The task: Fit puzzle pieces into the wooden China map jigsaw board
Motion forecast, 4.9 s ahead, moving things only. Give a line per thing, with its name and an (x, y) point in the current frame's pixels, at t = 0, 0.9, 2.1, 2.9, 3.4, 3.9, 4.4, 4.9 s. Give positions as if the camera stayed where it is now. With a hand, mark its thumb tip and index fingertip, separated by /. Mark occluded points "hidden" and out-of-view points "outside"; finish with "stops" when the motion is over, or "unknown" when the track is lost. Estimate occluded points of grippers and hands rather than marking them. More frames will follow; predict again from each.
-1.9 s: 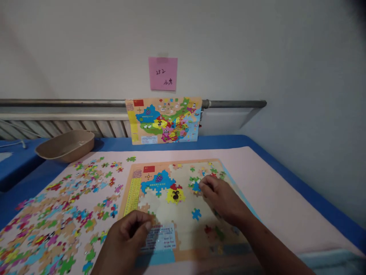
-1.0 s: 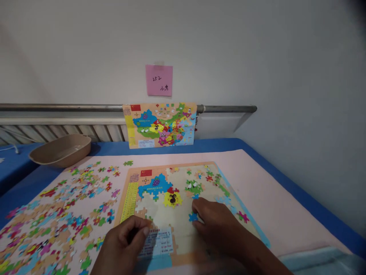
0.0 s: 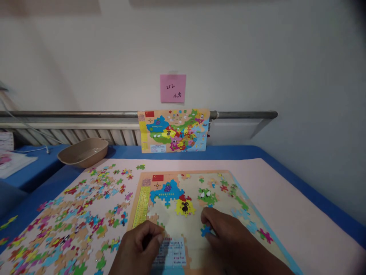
blue jigsaw piece: (206, 230) (173, 246) (170, 242) (195, 224) (197, 225) (181, 227) (161, 227) (164, 228)
left hand: (167, 230)/(165, 239) (171, 241)/(166, 252) (168, 240)/(169, 242) (168, 235)/(168, 239) (163, 231)/(164, 239) (164, 250)/(169, 251) (157, 228)/(157, 225) (158, 233)/(161, 228)
right hand: (216, 234)/(210, 231) (177, 256)/(179, 248) (180, 251)/(173, 243) (204, 228)/(197, 225) (205, 227)/(202, 227) (193, 230)/(186, 226) (172, 231)/(164, 227) (176, 232)/(168, 228)

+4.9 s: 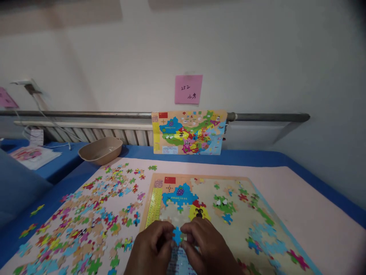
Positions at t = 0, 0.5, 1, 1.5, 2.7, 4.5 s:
left hand: (172, 240)/(174, 235) (168, 241)/(176, 238) (170, 246)/(172, 247) (173, 242)/(174, 245) (181, 240)/(174, 241) unknown

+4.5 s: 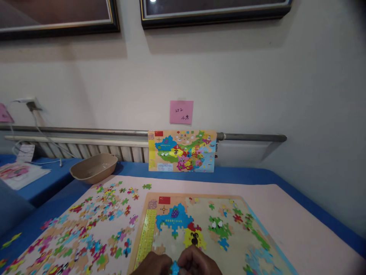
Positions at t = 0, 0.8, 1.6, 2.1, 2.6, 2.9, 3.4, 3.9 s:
blue jigsaw piece: hidden (158, 249) (147, 239) (149, 240) (149, 243) (148, 240) (149, 242) (150, 243)

